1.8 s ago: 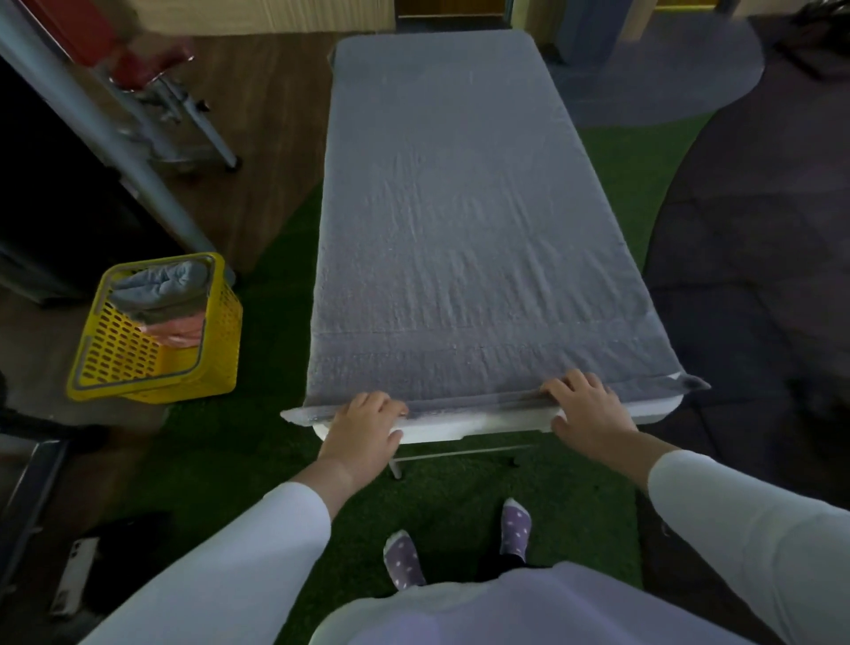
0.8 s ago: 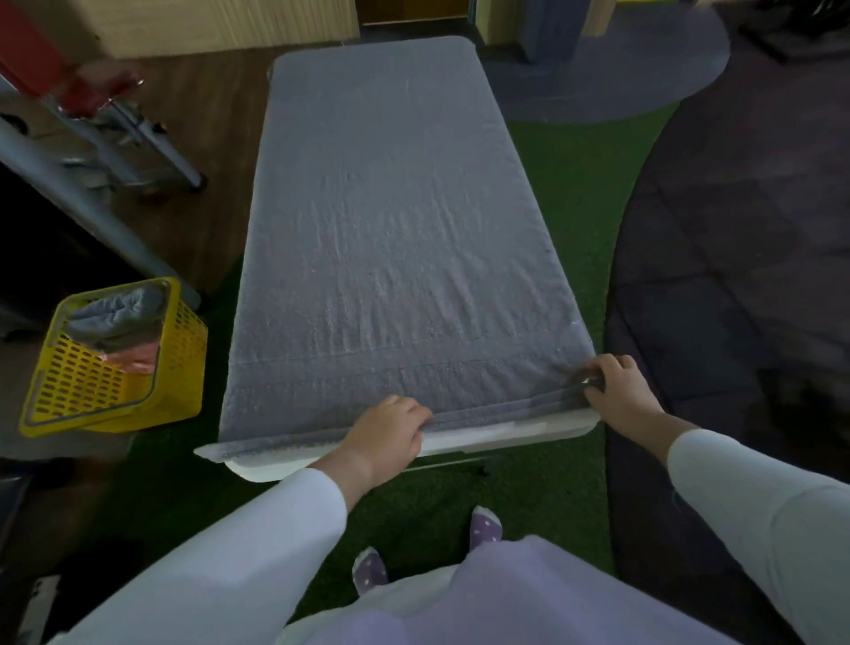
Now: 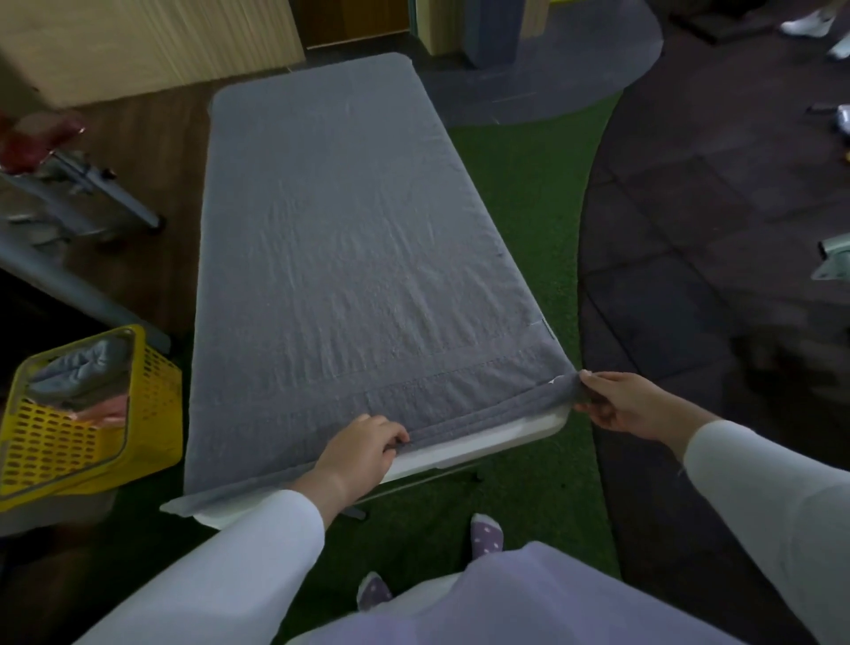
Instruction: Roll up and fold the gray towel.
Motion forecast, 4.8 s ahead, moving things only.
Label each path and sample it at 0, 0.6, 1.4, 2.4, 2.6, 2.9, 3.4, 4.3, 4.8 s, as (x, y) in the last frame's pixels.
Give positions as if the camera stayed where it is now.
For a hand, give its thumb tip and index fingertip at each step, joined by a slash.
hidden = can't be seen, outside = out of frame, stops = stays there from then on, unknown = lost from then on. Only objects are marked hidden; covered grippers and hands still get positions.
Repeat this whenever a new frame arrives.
gray towel: (348, 273) (349, 276) (337, 273) (332, 261) (330, 258) (335, 254) (339, 243) (332, 226) (326, 226)
left hand: (397, 444)/(412, 431) (396, 453)/(402, 429) (247, 468)/(258, 452) (244, 443)/(244, 444) (250, 432)/(253, 430) (267, 438)/(270, 419) (283, 421)/(279, 395) (246, 398)/(254, 382) (261, 372)/(263, 373)
right hand: (578, 377)/(575, 383) (576, 382)/(582, 379) (517, 390)/(512, 383) (511, 368)/(514, 364) (503, 377)/(501, 368) (498, 386)/(498, 373) (484, 362)/(477, 345) (479, 343)/(474, 325) (474, 323)/(464, 314)

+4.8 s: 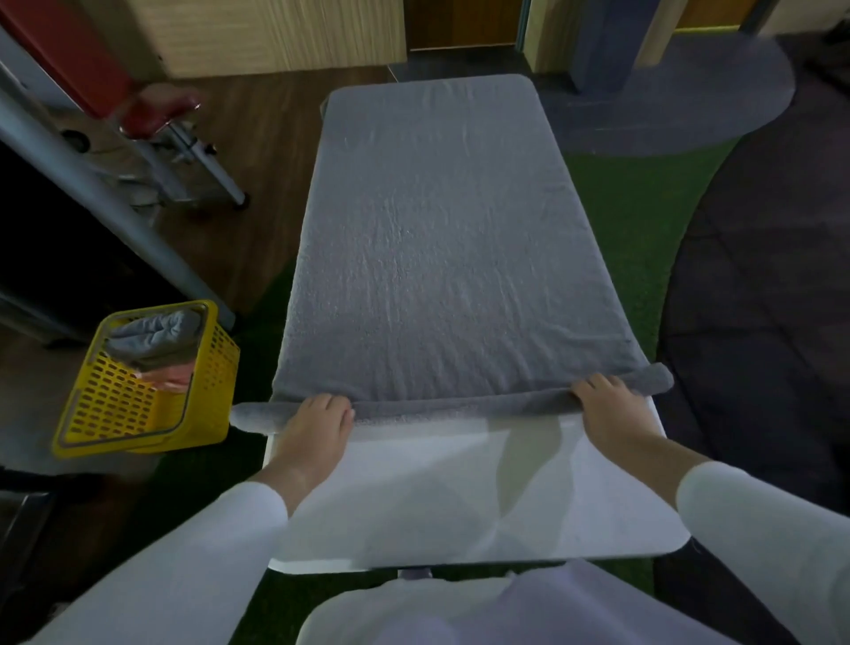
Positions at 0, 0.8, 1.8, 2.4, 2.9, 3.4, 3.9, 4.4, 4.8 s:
gray towel: (445, 266) (443, 266) (446, 276) (448, 280) (445, 280) (446, 281) (443, 279) (442, 298) (446, 305)
left hand: (349, 409)/(348, 408) (345, 423)/(352, 402) (363, 404)/(356, 400) (369, 414)/(365, 416) (364, 408)/(361, 402) (378, 404)/(371, 370) (387, 380)/(377, 357) (368, 362)/(365, 348) (378, 396)/(384, 378)
right hand: (588, 404)/(575, 389) (564, 418)/(563, 402) (570, 384)/(573, 384) (566, 404)/(575, 405) (556, 391)/(557, 385) (552, 408)/(547, 364) (553, 378)/(547, 343) (563, 356)/(557, 338) (556, 399)/(553, 384)

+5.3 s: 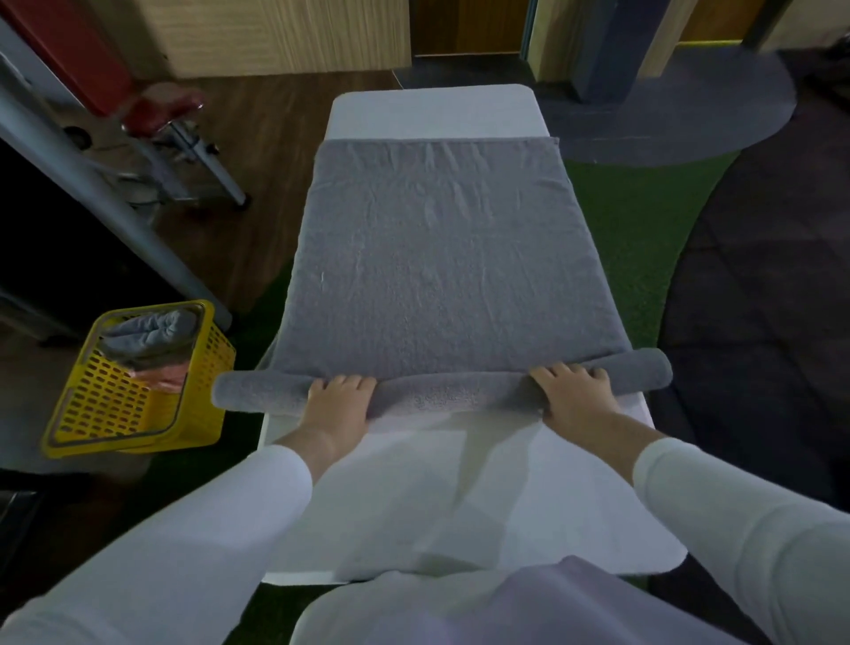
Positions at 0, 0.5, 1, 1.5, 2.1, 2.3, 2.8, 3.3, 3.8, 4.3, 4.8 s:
gray towel: (445, 319) (447, 326) (447, 339) (449, 356) (448, 368) (445, 344) (445, 367) (448, 388) (441, 395) (434, 373) (428, 353)
left hand: (375, 413)/(373, 383) (382, 409)/(373, 370) (371, 389)/(370, 375) (371, 417)/(369, 405) (365, 417)/(362, 408) (364, 372)/(354, 352) (357, 376)/(351, 363) (350, 417)/(349, 393) (358, 431)/(342, 416) (367, 400)/(356, 370) (355, 379)/(342, 344)
right hand: (541, 411)/(534, 376) (533, 411)/(539, 379) (556, 388)/(550, 365) (562, 423)/(558, 407) (560, 423)/(547, 400) (545, 362)/(549, 354) (558, 382)/(554, 355) (562, 406)/(554, 382) (547, 415)/(536, 396) (539, 383)/(529, 354) (518, 357)/(527, 330)

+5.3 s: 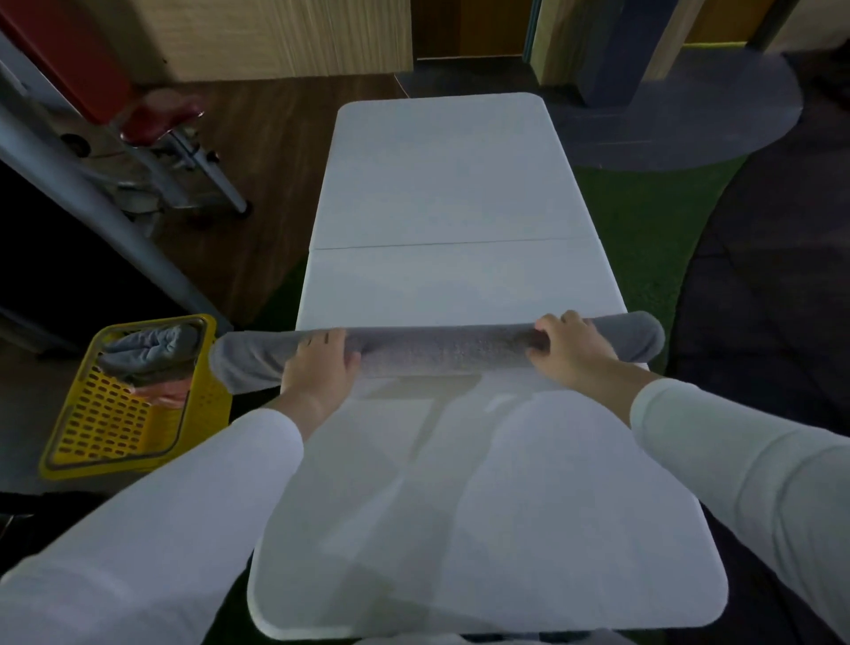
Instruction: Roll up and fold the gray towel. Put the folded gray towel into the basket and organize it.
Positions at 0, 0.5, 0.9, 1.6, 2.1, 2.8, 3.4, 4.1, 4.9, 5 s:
gray towel: (441, 351) (439, 343) (450, 419) (510, 495) (474, 501) (451, 518) (453, 537) (450, 565) outside outside
left hand: (354, 350)/(342, 333) (352, 356)/(358, 319) (369, 413)/(383, 379) (391, 501)/(395, 432) (367, 511)/(360, 448) (382, 543)/(371, 459) (423, 627)/(413, 460) (415, 634)/(375, 565) outside outside
right hand: (533, 349)/(540, 329) (535, 358)/(529, 327) (556, 407)/(531, 380) (554, 422)/(533, 380) (482, 456)/(445, 409) (467, 506)/(455, 445) (549, 557)/(490, 441) (529, 576)/(472, 482) (100, 603)/(55, 522) (61, 604)/(13, 527)

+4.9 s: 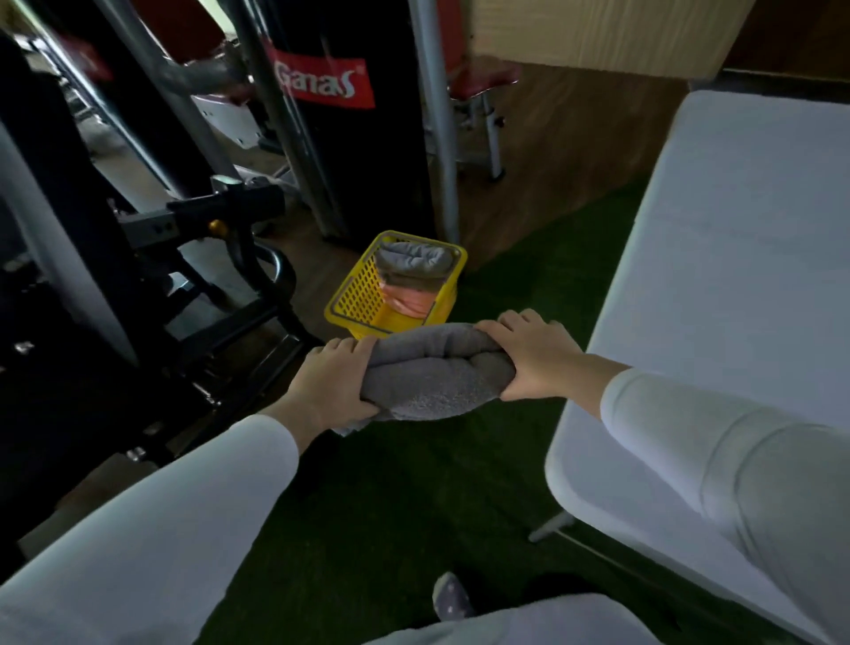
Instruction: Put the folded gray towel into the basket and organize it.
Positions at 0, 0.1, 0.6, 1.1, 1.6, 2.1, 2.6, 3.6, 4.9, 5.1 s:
gray towel: (432, 372) (397, 359) (352, 250) (357, 197) (367, 223) (381, 277) (389, 312) (399, 311) (390, 302) (390, 302)
left hand: (382, 408)/(377, 340) (355, 395)/(350, 330) (316, 284)/(317, 241) (326, 227)/(335, 192) (342, 243)/(354, 216) (362, 286)/(372, 266) (376, 318)/(384, 301) (385, 309)/(393, 295) (395, 270)/(400, 249) (393, 263)/(396, 243)
right hand: (492, 396)/(477, 328) (463, 384)/(447, 319) (400, 283)/(401, 233) (396, 230)/(403, 191) (392, 252)/(405, 219) (400, 301)/(413, 274) (412, 334)/(420, 310) (428, 325)/(428, 313) (426, 274)/(438, 246) (426, 273)/(437, 249)

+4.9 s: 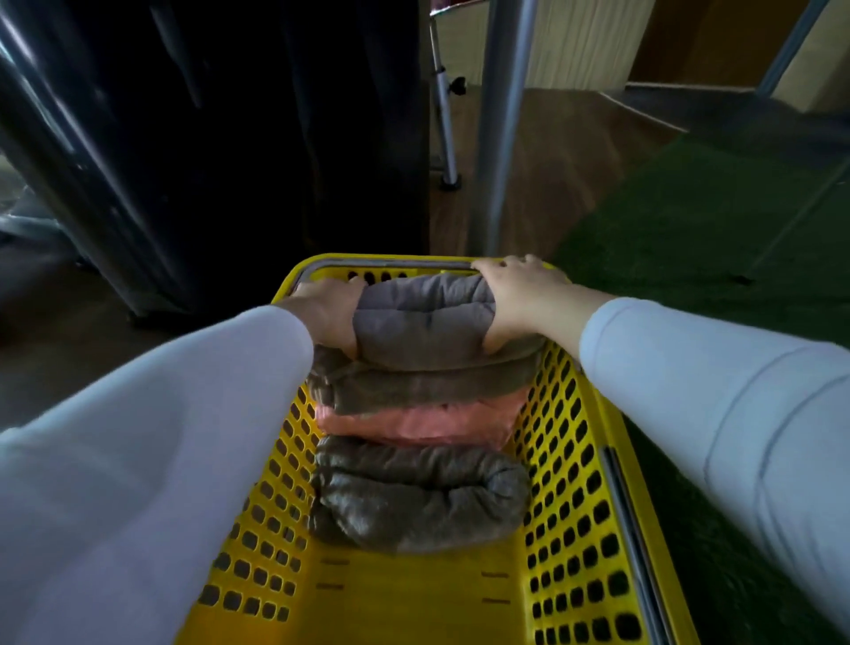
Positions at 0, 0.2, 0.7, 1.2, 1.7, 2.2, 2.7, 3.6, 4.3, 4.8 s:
gray towel: (422, 319) (415, 308) (404, 451) (409, 480) (397, 574) (388, 601) (387, 602) (403, 605) (413, 597) (413, 597)
gray towel: (425, 386) (425, 386) (425, 386) (425, 386) (425, 386) (425, 386) (425, 386) (425, 386) (411, 361) (409, 353)
left hand: (360, 363)/(359, 300) (353, 344)/(348, 283) (331, 502)/(338, 430) (346, 521)/(356, 428) (292, 614)/(346, 516) outside/(333, 563) (292, 620)/(339, 535) (307, 605)/(307, 581) (352, 407)/(368, 310) (358, 381)/(353, 332)
right hand: (478, 357)/(480, 268) (478, 351)/(488, 276) (475, 501)/(475, 401) (482, 523)/(471, 432) outside/(454, 508) outside/(438, 552) outside/(429, 535) (498, 643)/(485, 553) (458, 384)/(466, 310) (462, 381)/(471, 311)

